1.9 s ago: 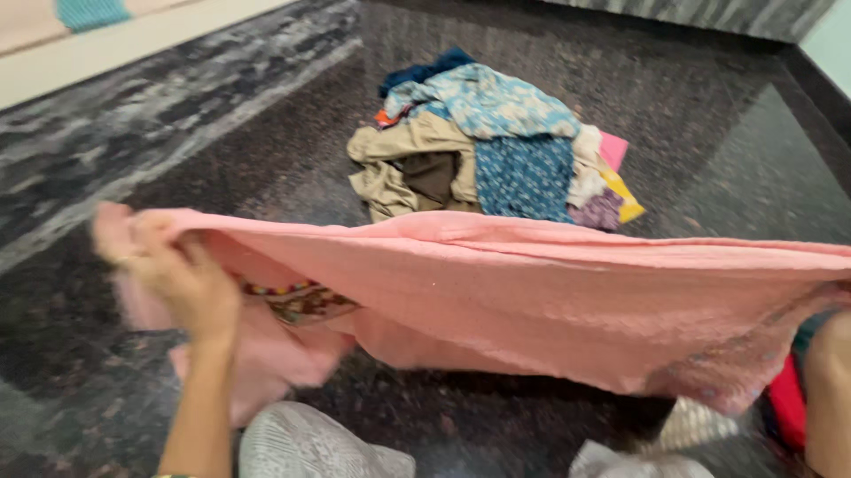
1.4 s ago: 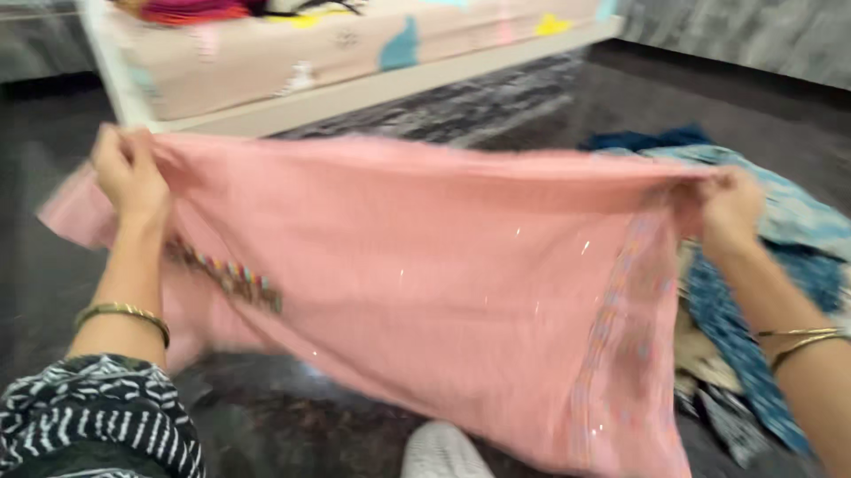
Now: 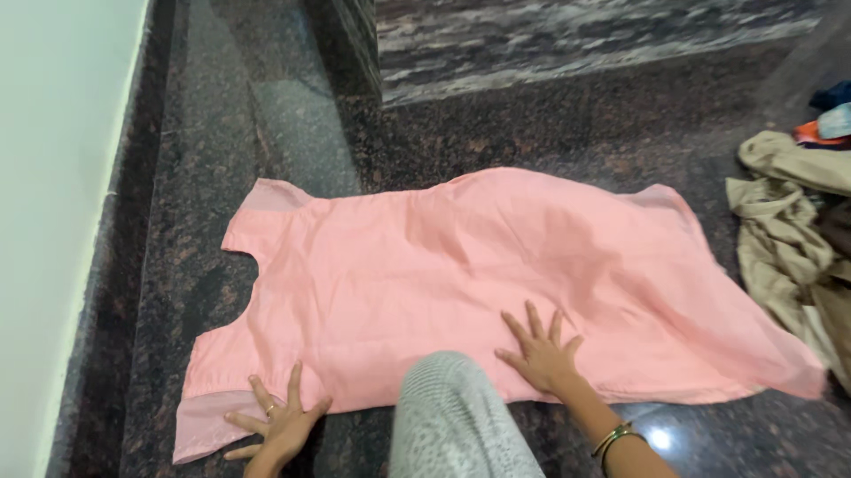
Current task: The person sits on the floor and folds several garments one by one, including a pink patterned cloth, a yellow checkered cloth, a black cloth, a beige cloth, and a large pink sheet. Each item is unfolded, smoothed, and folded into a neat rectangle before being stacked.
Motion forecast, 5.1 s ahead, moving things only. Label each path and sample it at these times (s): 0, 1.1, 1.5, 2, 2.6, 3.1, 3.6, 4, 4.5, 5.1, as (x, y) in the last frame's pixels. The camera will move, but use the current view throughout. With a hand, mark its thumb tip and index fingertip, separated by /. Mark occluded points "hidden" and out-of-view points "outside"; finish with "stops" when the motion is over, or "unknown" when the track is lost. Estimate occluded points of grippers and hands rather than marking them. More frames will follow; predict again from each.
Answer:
pink sequined tunic: (472, 285) (448, 285) (452, 275) (491, 332) (485, 313) (501, 282) (496, 278) (486, 282) (475, 287) (475, 287)
left hand: (330, 396)/(297, 364) (429, 407)/(437, 367) (463, 365)/(482, 346) (490, 415)/(508, 409) (615, 318)/(629, 286) (661, 358)/(669, 308) (665, 349)/(671, 302) (665, 342)/(668, 296) (669, 339)/(670, 295) (668, 311)/(667, 265)
right hand: (498, 350)/(506, 311) (698, 353)/(721, 354) (706, 342)/(687, 339) (838, 400)/(849, 406) (749, 291)/(741, 306) (626, 304)/(610, 284) (653, 270)/(661, 252) (664, 214)/(673, 199) (626, 245)/(633, 245) (713, 208)/(719, 202)

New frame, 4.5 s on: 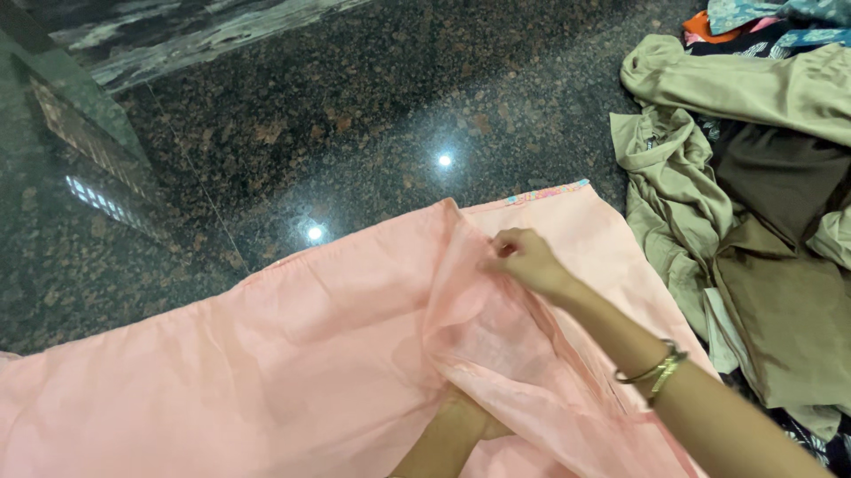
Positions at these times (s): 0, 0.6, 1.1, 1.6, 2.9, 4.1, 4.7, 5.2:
pink sequined tunic: (253, 418) (282, 385) (286, 390) (301, 422) outside (277, 432) (290, 438) outside
left hand: (542, 425)/(541, 349) (543, 368)/(534, 299) (559, 384)/(551, 309) (612, 430)/(594, 362) outside/(397, 464) (131, 368)/(109, 326) outside/(14, 380) outside
right hand: (485, 266)/(495, 261) (594, 173)/(601, 163) (696, 299)/(682, 306) (675, 350)/(663, 339) (656, 445)/(662, 419) (361, 288)/(387, 247) (313, 318)/(315, 297) (486, 356)/(457, 338)

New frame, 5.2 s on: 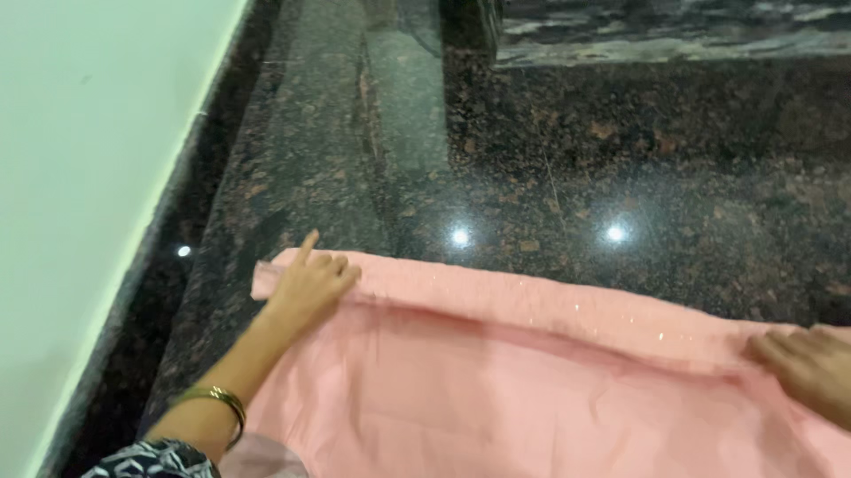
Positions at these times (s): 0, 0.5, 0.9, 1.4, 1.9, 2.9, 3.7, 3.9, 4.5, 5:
pink sequined tunic: (572, 405) (576, 421) (567, 406) (546, 395) (538, 393) (502, 358) (566, 345) (584, 347) (590, 347) (578, 350)
left hand: (336, 283)/(353, 272) (305, 315)/(341, 279) (292, 278)/(274, 283) (306, 234)/(298, 237) (363, 251)/(332, 228) (657, 338)/(673, 302) (713, 387)/(725, 334) (713, 396)/(727, 344) (711, 397)/(740, 363) (716, 387)/(743, 350)
right hand: (760, 388)/(734, 357) (762, 431)/(732, 393) (745, 420)/(711, 376) (749, 427)/(712, 376) (566, 345)/(560, 315) outside outside outside (829, 385)/(785, 345) (840, 380)/outside

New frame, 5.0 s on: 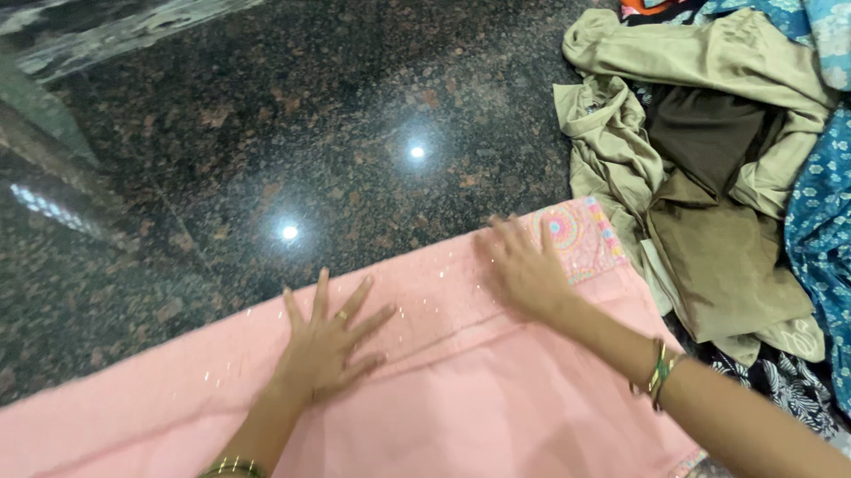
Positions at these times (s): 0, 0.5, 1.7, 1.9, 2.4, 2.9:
pink sequined tunic: (239, 418) outside (190, 415) (191, 412) (199, 426) (202, 434)
left hand: (386, 356)/(392, 306) outside/(397, 433) (152, 426)/(173, 389) (165, 424)/(174, 389) (325, 444)/(310, 392) (269, 434)/(246, 383)
right hand: (488, 267)/(485, 230) (464, 416)/(455, 352) (562, 280)/(561, 269) (571, 267)/(568, 241) (466, 390)/(484, 324) (580, 321)/(571, 287)

